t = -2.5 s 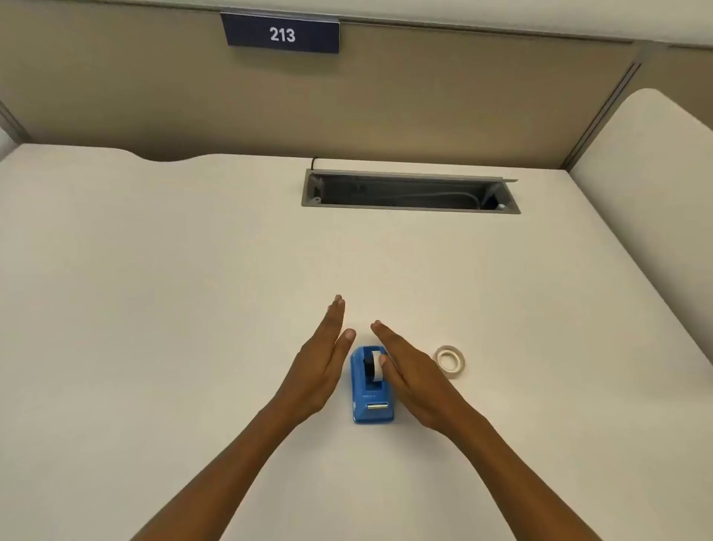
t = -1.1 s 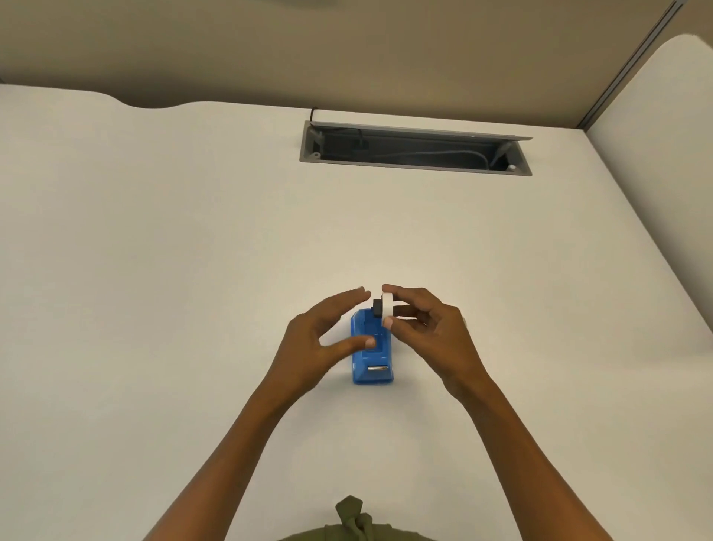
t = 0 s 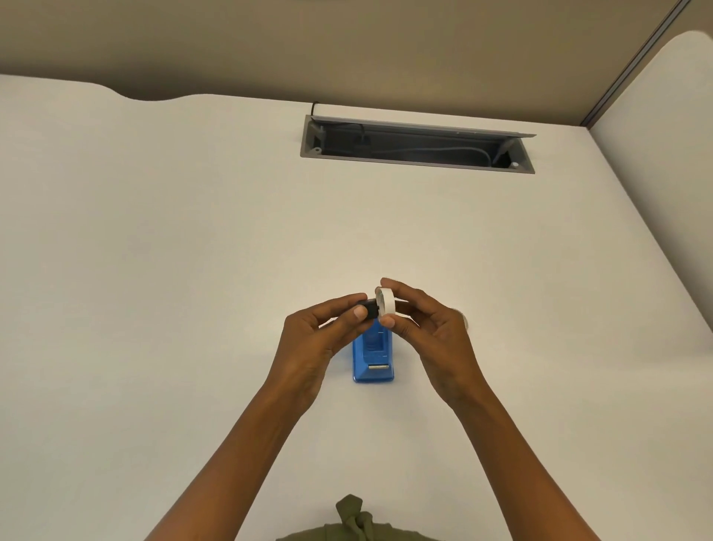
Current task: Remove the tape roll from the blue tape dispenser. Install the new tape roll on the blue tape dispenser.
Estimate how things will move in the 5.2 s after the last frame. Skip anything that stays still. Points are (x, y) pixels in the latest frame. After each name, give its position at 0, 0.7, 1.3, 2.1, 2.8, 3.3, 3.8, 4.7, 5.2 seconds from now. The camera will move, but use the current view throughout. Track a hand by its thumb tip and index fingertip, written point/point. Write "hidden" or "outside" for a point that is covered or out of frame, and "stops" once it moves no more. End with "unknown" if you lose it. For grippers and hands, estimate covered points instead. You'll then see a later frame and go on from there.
small white used tape roll: (385, 302) (367, 259) stops
black tape spindle: (371, 308) (351, 304) (348, 303) (393, 314) (388, 324) (391, 327) (373, 319) (369, 321) (368, 324)
full clear tape roll: (453, 322) (453, 322) (440, 319) (416, 313) (397, 328) (401, 326) (382, 318) (375, 321) (374, 325)
left hand: (363, 311)/(366, 295) (344, 307)/(344, 293) (344, 307)/(344, 292) (390, 326)/(388, 299) (386, 337)/(386, 316) (374, 353)/(370, 320) (386, 383)/(362, 298) (382, 378)/(363, 305) (383, 378)/(364, 305)
right hand: (381, 318)/(384, 281) (360, 272)/(374, 244) (409, 290)/(414, 269) (411, 337)/(413, 286) (394, 356)/(389, 299) (393, 348)/(396, 303) (376, 334)/(377, 295) (372, 327)/(379, 300) (377, 316)/(377, 305)

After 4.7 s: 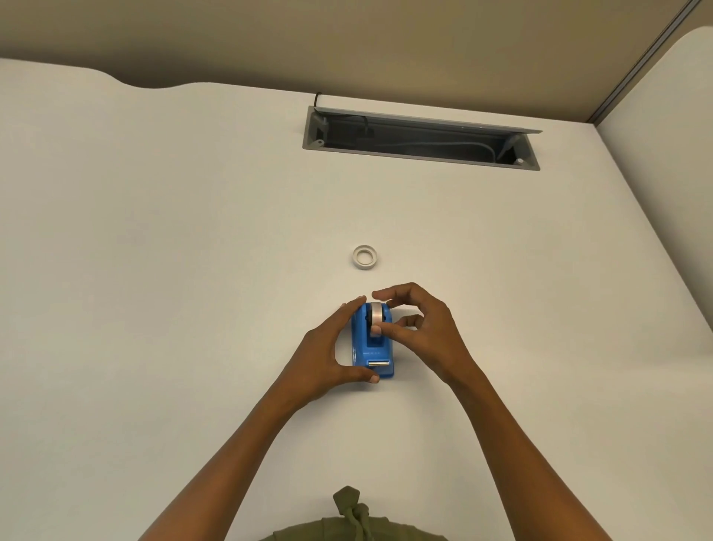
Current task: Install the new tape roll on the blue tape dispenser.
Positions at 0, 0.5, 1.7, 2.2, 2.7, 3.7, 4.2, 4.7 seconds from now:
left hand: (381, 374)/(364, 301) (382, 374)/(365, 301) (378, 331)/(369, 292) (377, 325)/(376, 301) stops
right hand: (373, 323)/(380, 296) (378, 312)/(378, 301) (392, 312)/(376, 298) (389, 322)/(374, 307) (388, 313)/(374, 300) (390, 314)/(375, 300) (398, 321)/(379, 317) (392, 315)/(376, 300)

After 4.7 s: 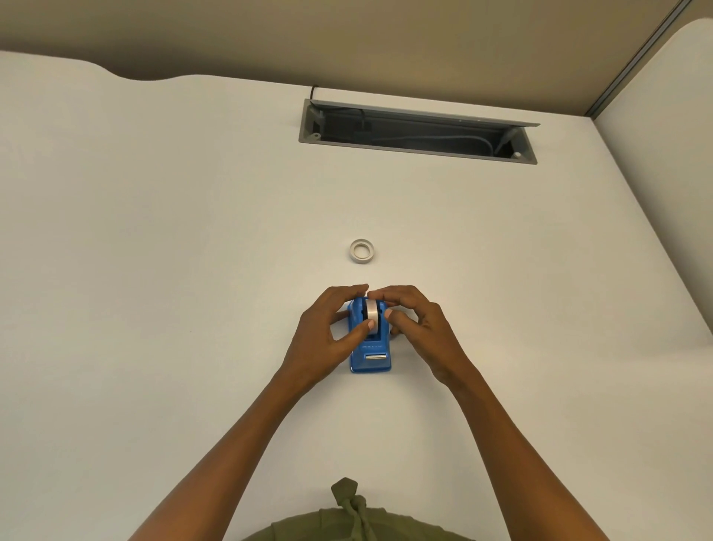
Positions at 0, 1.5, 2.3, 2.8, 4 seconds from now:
right hand: (389, 308)/(373, 293) (401, 319)/(375, 309) (373, 312)/(373, 296) (371, 300)/(373, 299) (372, 289)/(371, 291)

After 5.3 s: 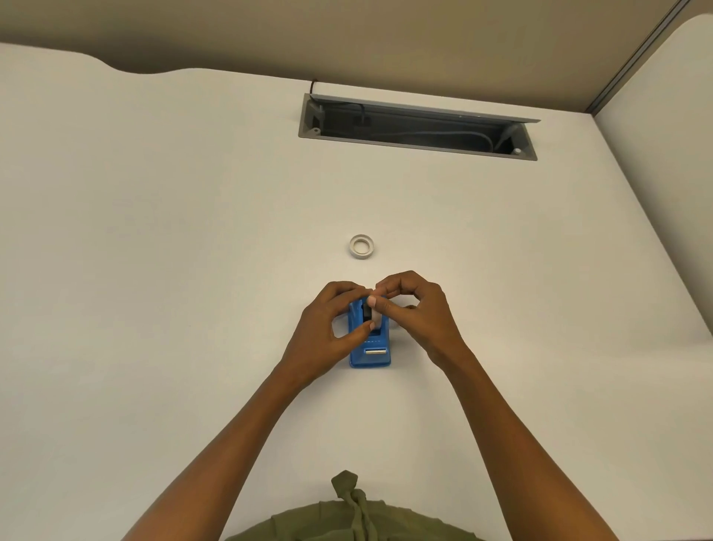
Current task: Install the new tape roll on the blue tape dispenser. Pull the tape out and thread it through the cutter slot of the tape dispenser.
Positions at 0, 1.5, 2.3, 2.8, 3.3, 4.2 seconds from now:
left hand: (373, 320)/(372, 290) (385, 367)/(370, 286) (383, 365)/(370, 289) stops
right hand: (370, 297)/(375, 293) (382, 312)/(382, 311) (384, 336)/(392, 332) (379, 351)/(388, 346) (378, 356)/(386, 347) (376, 357)/(384, 348)

